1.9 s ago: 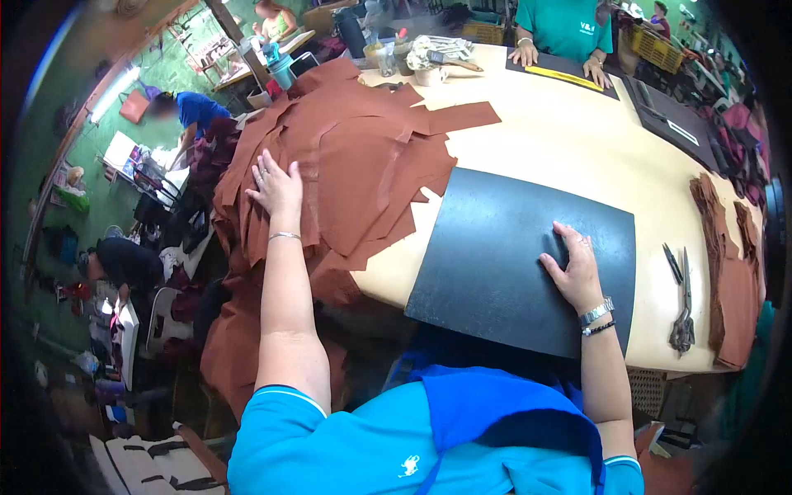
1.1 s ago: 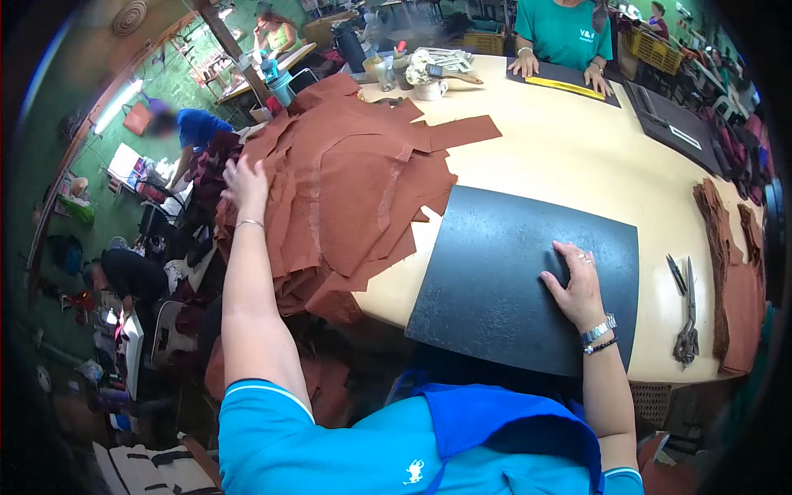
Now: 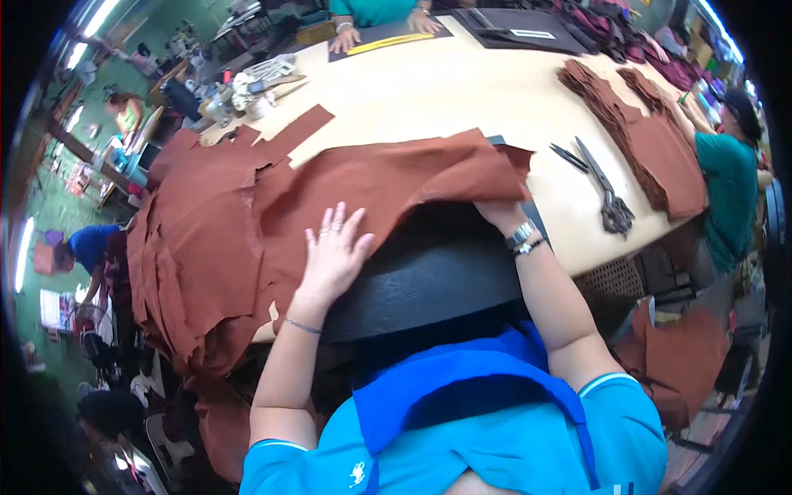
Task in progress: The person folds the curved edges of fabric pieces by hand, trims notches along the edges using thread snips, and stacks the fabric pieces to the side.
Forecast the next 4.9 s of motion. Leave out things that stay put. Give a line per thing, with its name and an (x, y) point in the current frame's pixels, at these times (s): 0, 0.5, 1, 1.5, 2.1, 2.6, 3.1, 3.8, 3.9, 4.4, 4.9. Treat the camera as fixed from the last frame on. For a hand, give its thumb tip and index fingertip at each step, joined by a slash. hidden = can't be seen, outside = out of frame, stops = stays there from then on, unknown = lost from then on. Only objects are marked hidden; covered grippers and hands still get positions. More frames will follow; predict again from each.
rust-brown fabric piece: (371, 183) (423, 156) (407, 168) (405, 177) (400, 187) (400, 186) (400, 189) (401, 191) (396, 187) (409, 163) (411, 158)
small black thread snips: (569, 157) (569, 157) (568, 185) (426, 258) (414, 272) (401, 262) (403, 263) (416, 265) (456, 251) (504, 211) (497, 202)
left hand: (369, 239)/(357, 211) (374, 173)/(361, 153) (347, 250)/(317, 229) (337, 251)/(331, 254) (343, 297)/(330, 255) (346, 306)/(327, 253) (344, 305)/(327, 252) (349, 310)/(331, 260) (333, 290)/(302, 247) (448, 206)/(446, 200) (446, 201)/(445, 197)
right hand: (464, 188)/(469, 161) (577, 181)/(577, 156) (575, 163)/(558, 157) (420, 237)/(408, 250) (407, 256)/(394, 274) (391, 242)/(382, 265) (393, 247)/(385, 269) (408, 249)/(397, 270) (451, 226)/(433, 244) (507, 196)/(486, 209) (497, 183)/(480, 196)

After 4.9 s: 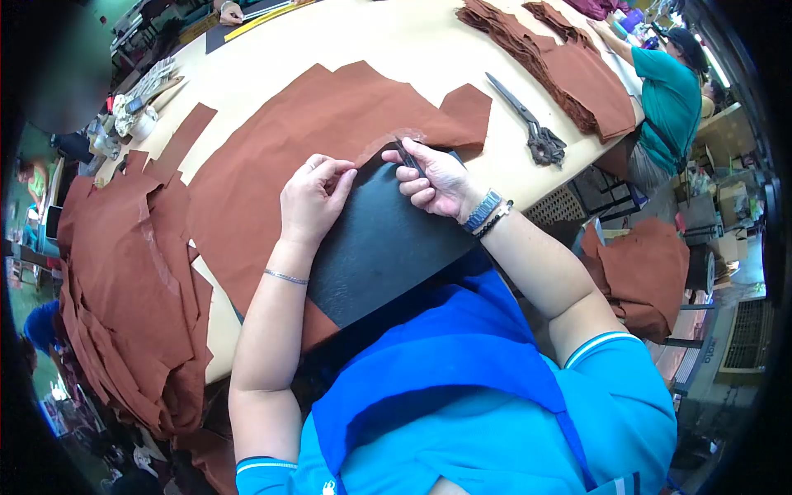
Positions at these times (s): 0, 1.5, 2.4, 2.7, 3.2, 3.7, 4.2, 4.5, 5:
rust-brown fabric piece: (303, 134) (296, 141) (268, 191) (265, 265) (295, 246) (312, 242) (311, 253) (304, 248) (301, 249)
small black thread snips: (410, 160) (403, 161) (514, 122) stops
left hand: (351, 172)/(349, 168) (351, 175)/(349, 169) (284, 160)/(245, 132) (322, 305)/(256, 274) (391, 213)/(368, 188) (354, 187)/(364, 184) (337, 192)/(355, 186) (321, 182)/(334, 178) (315, 176)/(327, 174)
right hand: (406, 138)/(389, 157) (398, 142)/(385, 161) (380, 234)/(384, 173) (439, 194)/(431, 169) (449, 88)/(430, 64) (408, 178)/(399, 177) (401, 198)/(391, 186) (388, 203)/(376, 187) (371, 192)/(341, 174)

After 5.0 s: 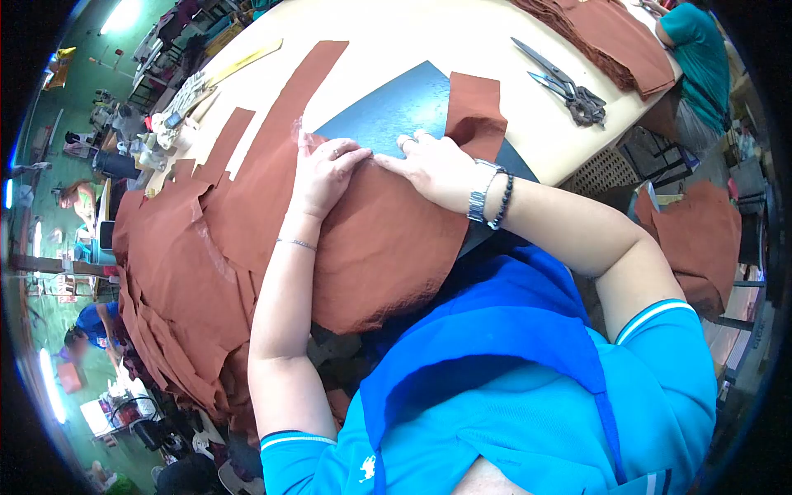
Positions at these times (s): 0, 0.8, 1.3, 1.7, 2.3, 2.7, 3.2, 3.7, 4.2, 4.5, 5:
rust-brown fabric piece: (346, 229) (395, 217) (420, 214) (417, 227) (405, 243) (401, 246) (383, 265) (370, 271) (362, 273) (360, 273) (373, 261)
left hand: (354, 159)/(366, 155) (347, 229)/(317, 204) (382, 190)/(364, 169) (365, 206)/(368, 197) (365, 211)/(364, 200) (358, 233)/(356, 226) (337, 249)/(337, 245) (321, 259)/(326, 253) (306, 264)/(314, 259) (306, 264)/(313, 256) (348, 323)/(307, 321)
right hand: (409, 168)/(378, 154) (470, 79)/(455, 65) (411, 148)/(392, 136) (409, 173)/(392, 146) (390, 222)/(378, 176) (395, 251)/(372, 197) (379, 262)/(357, 221) (379, 281)/(346, 237) (383, 283)/(338, 242) (378, 288)/(329, 247) (403, 261)/(366, 199)

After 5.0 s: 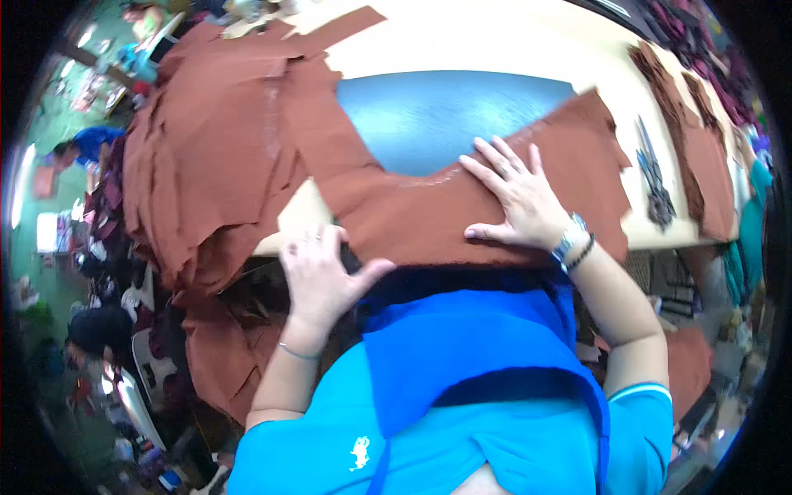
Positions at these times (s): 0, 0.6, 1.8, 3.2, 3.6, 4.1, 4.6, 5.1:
rust-brown fabric piece: (427, 217) (210, 272) (208, 343) stops
rust-brown fabric piece: (220, 142) (220, 142) (220, 142) (220, 142) (491, 107) (492, 104) (489, 104) (485, 104)
small black thread snips: (645, 171) (645, 171) (645, 171) (645, 171) (652, 168) (532, 202) (509, 174) (508, 173)
left hand: (385, 262)/(340, 238) (90, 329)/(93, 297) (241, 142)/(217, 121) (372, 159)/(328, 123) (421, 175)/(419, 151) (445, 146)/(442, 123) (432, 140)/(430, 118) (433, 139)/(431, 118)
right hand: (470, 234)/(471, 158) (484, 128)/(486, 105) (486, 145)/(490, 124) (641, 147)/(648, 136) (648, 173)/(654, 158) (521, 171)/(502, 176) (501, 147)/(475, 169) (501, 145)/(478, 168)

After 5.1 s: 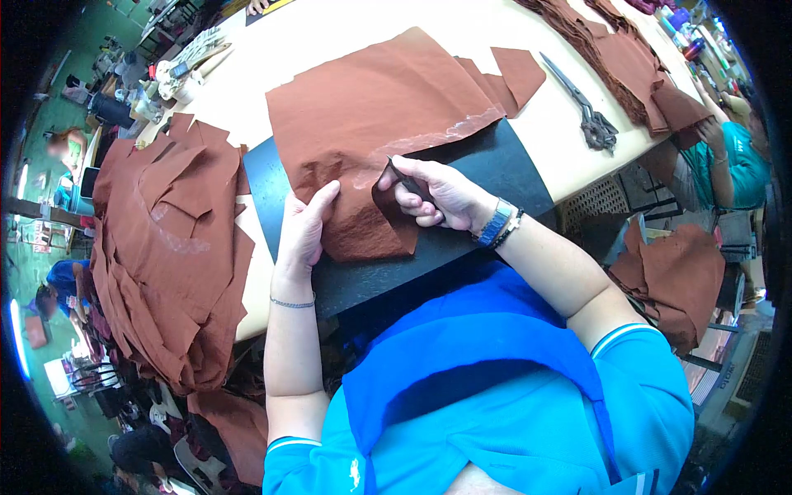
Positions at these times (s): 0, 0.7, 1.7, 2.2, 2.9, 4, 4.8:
rust-brown fabric piece: (371, 121) (372, 121) (356, 146) (324, 136) (329, 107) (309, 125) (302, 150)
small black thread snips: (410, 183) (413, 185) (473, 118) (498, 92) (441, 110) (438, 119) (562, 114)
left hand: (333, 180)/(327, 160) (330, 182)/(324, 159) (279, 256)/(252, 226) (354, 151)/(339, 127) (383, 128)/(383, 126) (382, 129)/(381, 127) (340, 157)/(310, 122)
right hand: (397, 156)/(385, 189) (402, 160)/(392, 192) (443, 156)/(445, 159) (483, 100)/(499, 79) (438, 95)/(424, 116) (434, 101)/(424, 121) (440, 178)/(451, 150)

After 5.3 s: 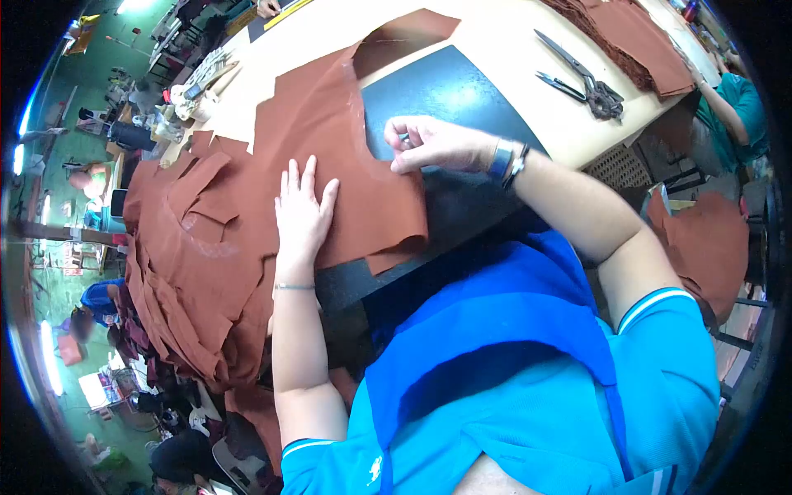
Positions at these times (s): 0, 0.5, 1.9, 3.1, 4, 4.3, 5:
rust-brown fabric piece: (324, 161) (352, 190) (375, 197) (363, 200) (436, 194) (437, 194) (439, 203)
left hand: (333, 186)/(308, 160) (449, 197)/(428, 166) (404, 141)/(417, 140) (349, 154)/(326, 125) (404, 169)/(398, 147) (396, 165)/(390, 150) (395, 177)/(396, 167)
right hand: (391, 171)/(399, 151) (508, 134)/(493, 118) (459, 159)/(441, 141) (473, 184)/(471, 170) (442, 128)/(427, 111) (441, 130)/(426, 113) (436, 169)/(426, 113)

